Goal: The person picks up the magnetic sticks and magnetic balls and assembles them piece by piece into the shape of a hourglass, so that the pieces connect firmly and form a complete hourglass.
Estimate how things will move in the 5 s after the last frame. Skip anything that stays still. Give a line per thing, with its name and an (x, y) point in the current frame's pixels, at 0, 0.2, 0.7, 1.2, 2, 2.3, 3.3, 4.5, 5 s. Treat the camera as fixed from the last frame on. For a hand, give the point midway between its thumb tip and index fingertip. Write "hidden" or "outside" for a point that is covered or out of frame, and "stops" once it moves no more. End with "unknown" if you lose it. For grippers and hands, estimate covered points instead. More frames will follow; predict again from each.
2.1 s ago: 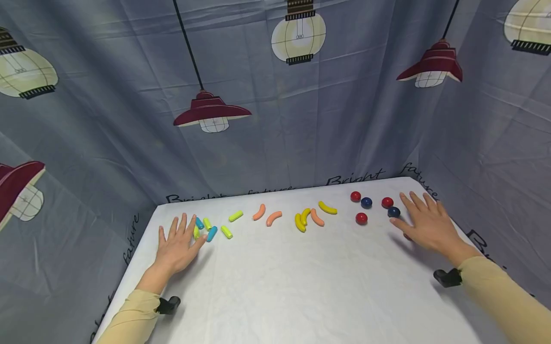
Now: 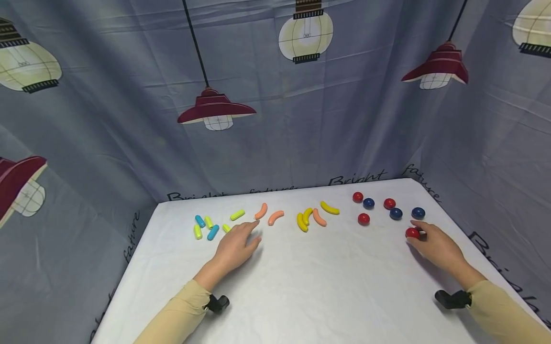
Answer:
red magnetic ball: (412, 234) (413, 234) (413, 235) (414, 237) (368, 244) (330, 248) (297, 248) stops
pink curved magnetic stick: (275, 216) (275, 216) (275, 216) (277, 215) (276, 243) (278, 250) (282, 253) (282, 254) (281, 258)
left hand: (264, 230) (268, 225) (280, 215) (283, 219) (284, 245) (287, 250) (291, 254) stops
right hand: (418, 233) (418, 234) (420, 237) (421, 240) (370, 248) (334, 251) (302, 250) stops

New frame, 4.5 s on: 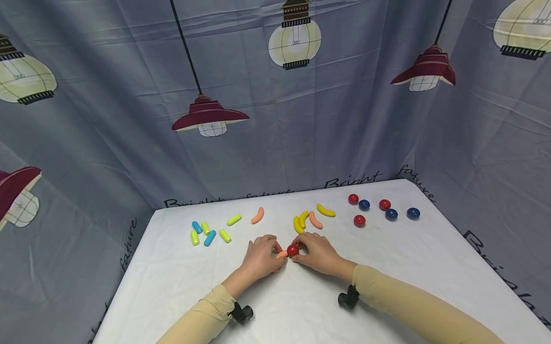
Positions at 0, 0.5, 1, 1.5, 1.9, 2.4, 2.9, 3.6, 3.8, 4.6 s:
yellow curved magnetic stick: (325, 211) (325, 211) (325, 211) (325, 211) (324, 211) (324, 211) (319, 223) (322, 251) (323, 248) (307, 250)
right hand: (297, 254) (296, 253) (318, 220) (327, 207) (328, 208) (328, 209) (323, 223) (325, 248) (325, 247) (308, 253)

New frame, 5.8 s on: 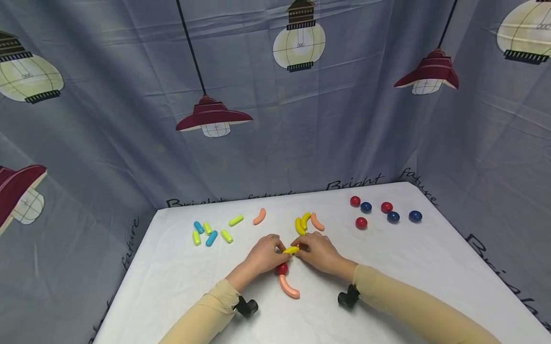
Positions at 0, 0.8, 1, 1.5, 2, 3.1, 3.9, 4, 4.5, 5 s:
red magnetic ball: (282, 269) (280, 271) (280, 270) (279, 271) (279, 271) (277, 272) (277, 272) (277, 272) (277, 271) (286, 280)
pink curved magnetic stick: (288, 290) (285, 292) (285, 292) (284, 292) (283, 293) (282, 293) (282, 293) (282, 293) (282, 292) (299, 298)
red magnetic ball: (361, 223) (361, 223) (361, 223) (362, 223) (361, 223) (327, 239) (305, 254) (305, 254) (303, 252) (299, 251)
right hand: (299, 251) (362, 219) (364, 221) (368, 222) (367, 224) (330, 241) (309, 257) (309, 257) (307, 256) (304, 254)

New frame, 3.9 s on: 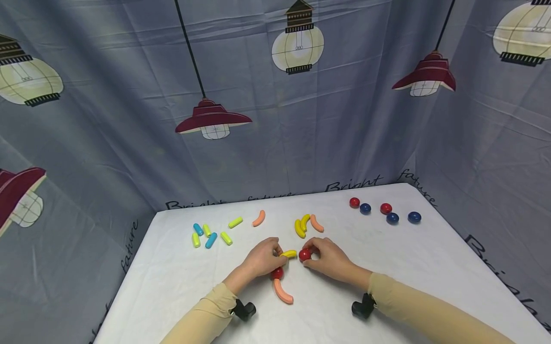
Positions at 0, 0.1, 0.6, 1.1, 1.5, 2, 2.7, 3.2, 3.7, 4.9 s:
red magnetic ball: (276, 273) (276, 273) (276, 273) (285, 281) stops
pink curved magnetic stick: (282, 294) (282, 294) (282, 294) (299, 299) stops
yellow curved magnetic stick: (284, 255) (284, 255) (284, 256) (284, 263) stops
red magnetic ball: (305, 255) (305, 255) (302, 254) (298, 253) (295, 254) stops
pink curved magnetic stick: (315, 225) (315, 225) (315, 225) (315, 225) (315, 225) (315, 225) (316, 224) (324, 226) (324, 239) (313, 253)
right hand: (309, 259) (308, 258) (306, 258) (303, 256) (307, 248) (325, 223) (323, 225) (326, 231) (325, 243) (316, 257)

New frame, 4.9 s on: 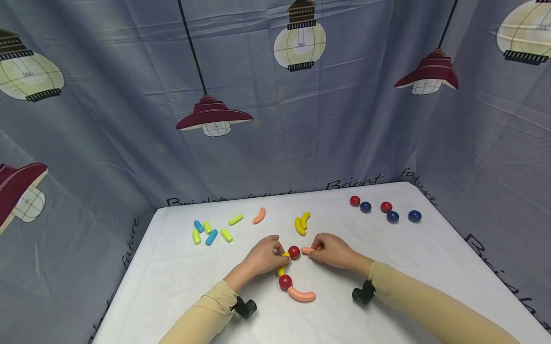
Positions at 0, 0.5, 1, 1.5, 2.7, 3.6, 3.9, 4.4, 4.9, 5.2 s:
red magnetic ball: (285, 282) (285, 281) (285, 282) (285, 281) (292, 288) (303, 298) stops
pink curved magnetic stick: (300, 296) (300, 297) (300, 297) (300, 297) (311, 297) (322, 292) stops
yellow curved magnetic stick: (282, 264) (282, 264) (281, 264) (282, 263) (284, 272) (285, 289) stops
red magnetic ball: (294, 252) (294, 252) (294, 252) (294, 252) (291, 254) (282, 270) stops
pink curved magnetic stick: (313, 251) (314, 251) (314, 253) (313, 253) (308, 252) (291, 254) stops
right hand: (316, 255) (315, 253) (315, 254) (314, 254) (317, 255) (302, 253) (322, 236) (393, 204) (428, 207) (428, 213)

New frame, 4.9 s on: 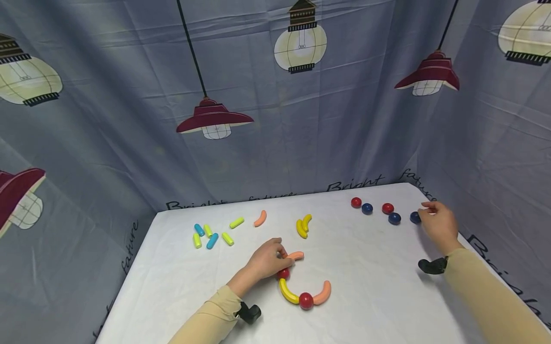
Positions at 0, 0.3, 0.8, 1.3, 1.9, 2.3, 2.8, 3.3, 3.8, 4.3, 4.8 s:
red magnetic ball: (306, 301) (306, 300) (306, 300) (305, 300) (306, 301) (306, 301) (306, 301) (306, 301) (315, 302) stops
pink curved magnetic stick: (325, 295) (324, 295) (324, 294) (324, 294) (325, 295) (325, 294) (324, 295) (325, 294) (330, 291) (329, 285) (329, 284)
yellow curved magnetic stick: (287, 293) (287, 293) (287, 293) (286, 293) (287, 294) (287, 293) (287, 294) (287, 295) (295, 300) (297, 303) (297, 303)
red magnetic ball: (283, 273) (284, 274) (283, 273) (283, 273) (283, 274) (283, 273) (283, 274) (283, 275) (286, 280) (284, 285) (284, 286)
pink curved magnetic stick: (292, 257) (292, 257) (291, 257) (291, 257) (292, 257) (292, 257) (291, 257) (291, 258) (291, 261) (285, 266) (285, 267)
dark blue magnetic ball: (416, 218) (417, 218) (416, 218) (415, 218) (400, 205) (354, 216) (319, 245) (309, 255) (306, 257) (299, 257) (299, 257)
right hand: (430, 208) (430, 215) (426, 216) (425, 219) (406, 203) (360, 214) (324, 245) (313, 259) (310, 259) (310, 256) (336, 282)

